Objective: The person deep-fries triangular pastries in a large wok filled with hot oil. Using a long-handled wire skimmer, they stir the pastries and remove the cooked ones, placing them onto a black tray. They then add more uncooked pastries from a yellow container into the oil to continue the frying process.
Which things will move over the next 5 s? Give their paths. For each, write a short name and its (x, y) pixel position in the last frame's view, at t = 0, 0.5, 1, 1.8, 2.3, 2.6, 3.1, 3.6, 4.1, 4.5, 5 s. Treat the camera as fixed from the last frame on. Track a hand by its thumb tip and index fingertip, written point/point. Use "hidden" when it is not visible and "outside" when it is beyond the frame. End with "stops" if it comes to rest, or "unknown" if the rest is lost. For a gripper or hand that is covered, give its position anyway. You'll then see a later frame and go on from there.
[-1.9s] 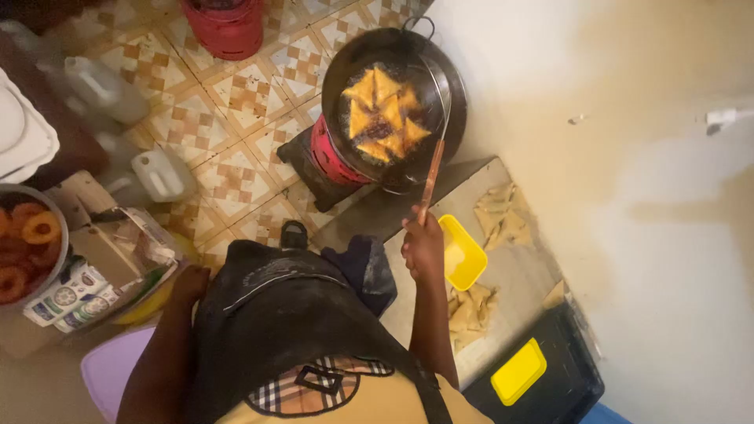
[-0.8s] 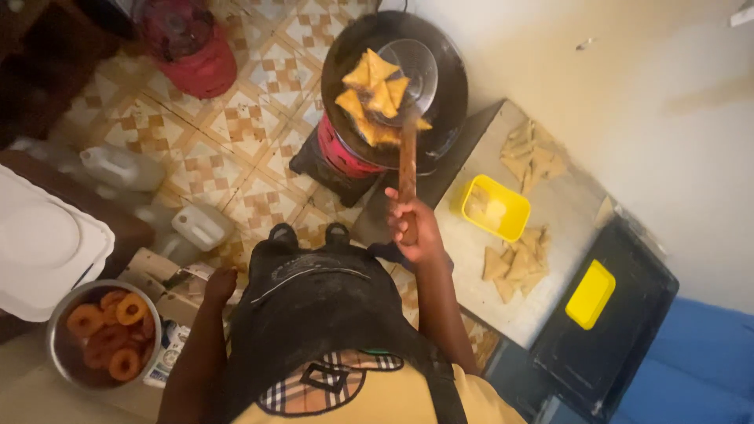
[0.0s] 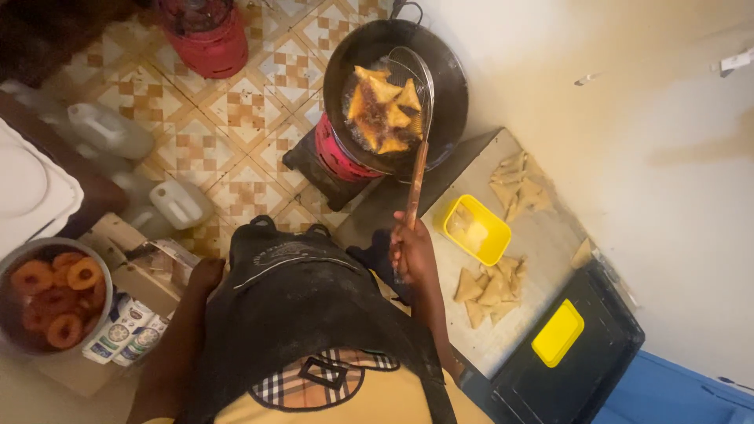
wire skimmer with wooden handle: (425, 138) (427, 141) (420, 141) (431, 138) (417, 132) (410, 133) (417, 119) (421, 127) (400, 127) (412, 143) (405, 133)
left hand: (226, 261)/(226, 261) (230, 272)/(229, 270) (236, 278)/(230, 283) (235, 275)/(232, 277) (236, 274)/(233, 278) (234, 267)/(234, 278) (230, 282)/(229, 277) (229, 264)/(229, 274) (231, 268)/(228, 271) (227, 270)/(227, 279) (232, 266)/(230, 273)
right hand: (394, 234)/(397, 217) (420, 249)/(409, 227) (427, 254)/(412, 229) (412, 235)/(413, 219) (408, 244)/(405, 219) (393, 232)/(395, 211) (410, 214)/(399, 189) (411, 233)/(400, 206) (389, 233)/(392, 209) (406, 236)/(404, 224) (394, 231)/(412, 212)

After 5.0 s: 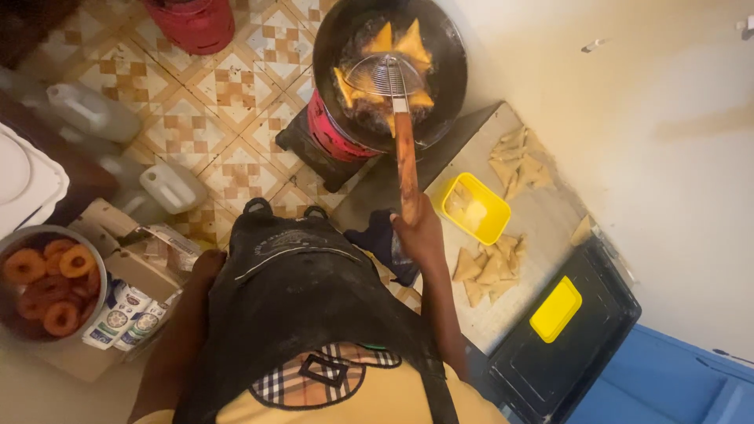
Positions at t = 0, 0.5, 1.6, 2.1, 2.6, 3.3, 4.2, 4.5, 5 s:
wire skimmer with wooden handle: (402, 113) (429, 114) (412, 117) (434, 124) (404, 135) (405, 117) (420, 123) (401, 131) (376, 118)
larger bunch of fried triangular pastries: hidden hidden hidden hidden hidden hidden (373, 90) (371, 81) (372, 61)
right hand: (391, 216)/(410, 196) (417, 206)/(425, 193) (408, 211)/(398, 193) (428, 223)/(429, 207) (410, 194)/(386, 190) (386, 199)/(376, 187) (443, 219)/(429, 208) (437, 197)/(413, 186) (407, 201)/(388, 188)

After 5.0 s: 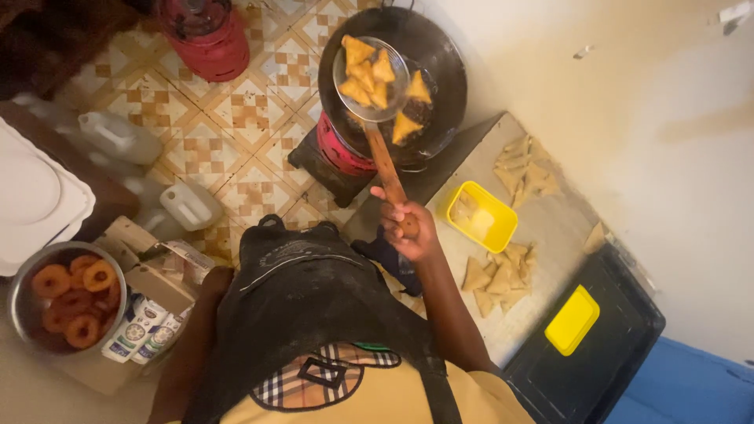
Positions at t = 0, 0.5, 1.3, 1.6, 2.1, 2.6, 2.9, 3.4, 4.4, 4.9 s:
wire skimmer with wooden handle: (371, 127) (387, 125) (389, 130) (383, 134) (381, 128) (380, 129) (388, 137) (404, 132) (394, 128) (399, 149)
larger bunch of fried triangular pastries: (365, 73) (403, 72) (397, 84) (391, 86) (392, 81) (398, 85) (401, 90) (413, 100) (412, 83) (418, 104)
left hand: (237, 275)/(232, 277) (239, 279)/(234, 279) (234, 278)/(235, 268) (236, 273)/(232, 276) (235, 276)/(233, 274) (238, 274)/(234, 274) (239, 273)/(234, 275) (239, 274)/(234, 274) (239, 250)/(237, 249) (349, 193)/(360, 196)
right hand: (403, 207)/(384, 195) (364, 213)/(355, 198) (381, 207)/(365, 189) (378, 209)/(363, 192) (384, 215)/(367, 196) (377, 215)/(362, 196) (382, 224)/(369, 201) (395, 203)/(379, 181) (380, 219)/(368, 202) (356, 230)/(353, 219)

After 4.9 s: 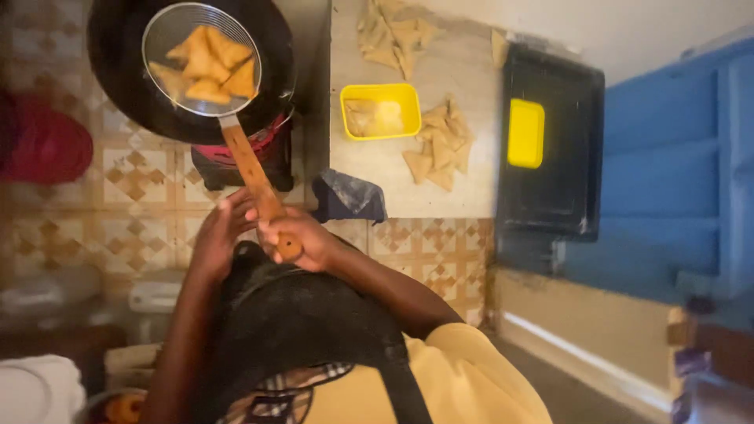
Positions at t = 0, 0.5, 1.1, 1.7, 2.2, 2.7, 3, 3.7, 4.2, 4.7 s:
wire skimmer with wooden handle: (231, 124) (275, 125) (278, 127) (274, 117) (249, 114) (229, 117) (218, 123) (238, 121) (261, 112) (446, 89)
yellow plastic lid: (525, 133) (525, 133) (533, 137) (478, 73) (470, 75) stops
larger bunch of fried triangular pastries: (212, 64) (265, 65) (251, 83) (251, 70) (207, 49) (213, 60) (198, 63) (207, 58) (233, 50) (452, 22)
left hand: (226, 198)/(251, 188) (283, 193)/(280, 186) (302, 181)/(298, 171) (300, 171)/(294, 157) (308, 171)/(301, 154) (202, 247)/(205, 229) (177, 277)/(184, 265) (209, 255)/(218, 245) (222, 241)/(230, 232) (237, 233)/(244, 223)
right hand: (261, 225)/(252, 217) (467, 177)/(456, 177) (513, 166)/(512, 168) (487, 105)/(486, 101) (313, 182)/(305, 195) (280, 195)/(272, 195) (267, 194)/(259, 196) (290, 192)/(280, 194) (310, 195)/(299, 194) (440, 179)/(426, 174)

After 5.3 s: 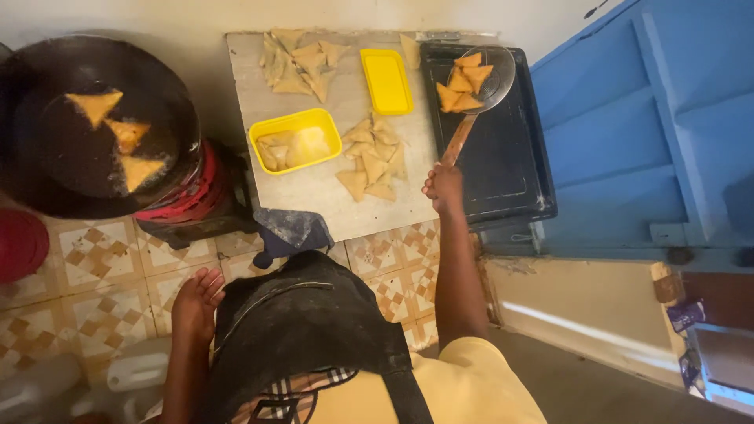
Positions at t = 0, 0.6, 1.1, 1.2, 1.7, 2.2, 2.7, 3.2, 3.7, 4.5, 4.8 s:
wire skimmer with wooden handle: (470, 118) (505, 109) (327, 114) (263, 112) (138, 99) (104, 178) (80, 217) (71, 228) (22, 206) (70, 177) (63, 181)
larger bunch of fried triangular pastries: (464, 82) (444, 83) stops
bunch of three fried triangular pastries: (124, 137) (124, 137) (124, 137) (124, 137) (124, 137) (101, 182) (43, 181) (39, 165) (11, 120) (86, 108) (71, 114)
left hand: (196, 279)/(206, 270) (198, 288)/(209, 279) (195, 297)/(202, 288) (192, 298)/(200, 289) (158, 337)/(167, 325) (160, 347)/(167, 334) (159, 349)/(166, 337) (164, 347)/(170, 336) (168, 350)/(173, 337) stops
right hand: (436, 167)/(433, 171) (451, 174)/(452, 175) (357, 222)/(355, 211) (317, 216)/(315, 204) (213, 177)/(217, 167) (197, 202)/(198, 205) (187, 218)/(172, 229) (175, 272)/(163, 273) (148, 240)/(117, 243) (167, 233)/(143, 233) (160, 233)/(139, 234)

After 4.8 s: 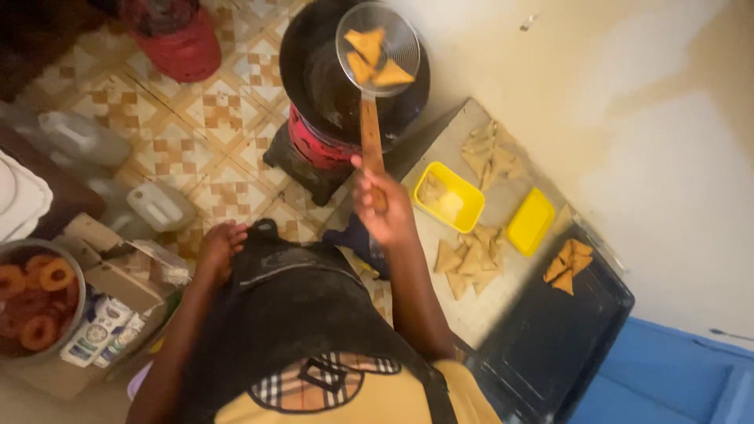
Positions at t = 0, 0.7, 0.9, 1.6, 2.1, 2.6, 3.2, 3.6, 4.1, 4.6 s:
wire skimmer with wooden handle: (368, 100) (338, 106) (354, 118) (360, 103) (374, 114) (373, 113) (364, 108) (368, 111) (374, 116) (455, 150)
bunch of three fried triangular pastries: (372, 59) (336, 60) (356, 73) (360, 58) (372, 75) (368, 70) (373, 71) (378, 67) (389, 71) (458, 103)
left hand: (228, 224)/(234, 220) (215, 246)/(219, 244) (212, 248)/(217, 246) (213, 266)/(213, 265) (215, 278)/(212, 278) (206, 266)/(206, 266) (201, 258)/(205, 256) (200, 245)/(197, 252) (197, 244)/(193, 248) (210, 249)/(206, 247)
right hand: (368, 177)/(355, 163) (358, 204)/(351, 191) (350, 202)/(350, 197) (351, 180)/(343, 170) (363, 190)/(356, 179) (360, 190)/(352, 176) (341, 194)/(332, 177) (338, 190)/(332, 173) (333, 198)/(332, 181) (404, 247)/(400, 219)

